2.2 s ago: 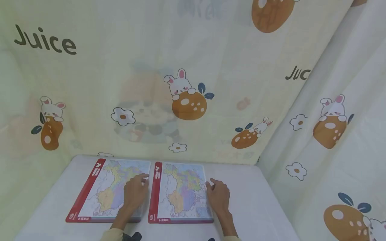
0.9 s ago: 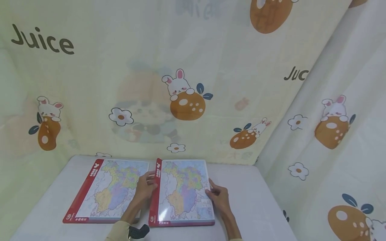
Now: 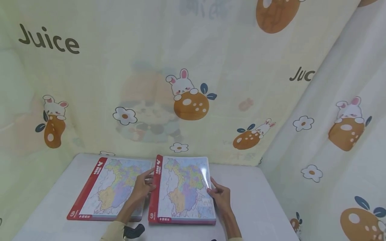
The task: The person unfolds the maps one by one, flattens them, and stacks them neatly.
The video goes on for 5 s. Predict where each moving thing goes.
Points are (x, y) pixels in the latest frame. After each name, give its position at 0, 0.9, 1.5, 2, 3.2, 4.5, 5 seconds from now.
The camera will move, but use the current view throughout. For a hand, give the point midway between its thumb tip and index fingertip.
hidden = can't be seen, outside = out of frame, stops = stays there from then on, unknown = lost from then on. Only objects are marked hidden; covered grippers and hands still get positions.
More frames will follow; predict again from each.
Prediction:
folding map with red border: (182, 189) (183, 185) (187, 184) (188, 183) (185, 189) stops
left hand: (163, 175) (150, 170) (136, 168) (127, 168) (117, 168) (117, 172) (110, 166)
right hand: (215, 181) (230, 178) (242, 181) (248, 184) (258, 185) (256, 186) (232, 172)

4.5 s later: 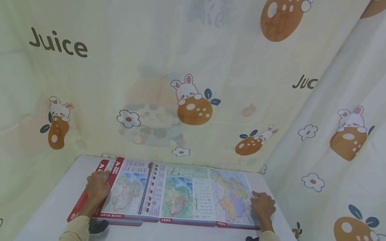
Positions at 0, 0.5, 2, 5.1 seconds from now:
folding map with red border: (184, 193) (182, 193) (182, 195) (191, 201)
folding map with red border: (83, 199) (83, 199) (83, 199) outside
left hand: (118, 175) (111, 169) (114, 177) unknown
right hand: (258, 192) (233, 177) (161, 201) (168, 219)

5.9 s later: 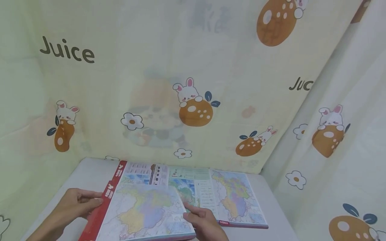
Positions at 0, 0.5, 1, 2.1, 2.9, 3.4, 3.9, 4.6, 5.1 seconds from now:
folding map with red border: (144, 214) (161, 196) (166, 192) (166, 192) (171, 191) (174, 189) (178, 188) (185, 189) (189, 190)
right hand: (190, 205) (198, 195) (199, 189) (201, 188) (210, 187) (220, 187) (227, 187) (240, 189) (248, 190)

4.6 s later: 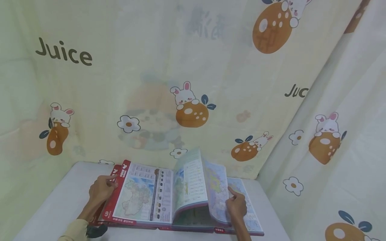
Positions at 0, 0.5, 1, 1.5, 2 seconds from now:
left hand: (125, 178) (120, 179) (117, 179) (115, 181) (115, 181)
right hand: (235, 192) (243, 193) (251, 196) (254, 197) (256, 197)

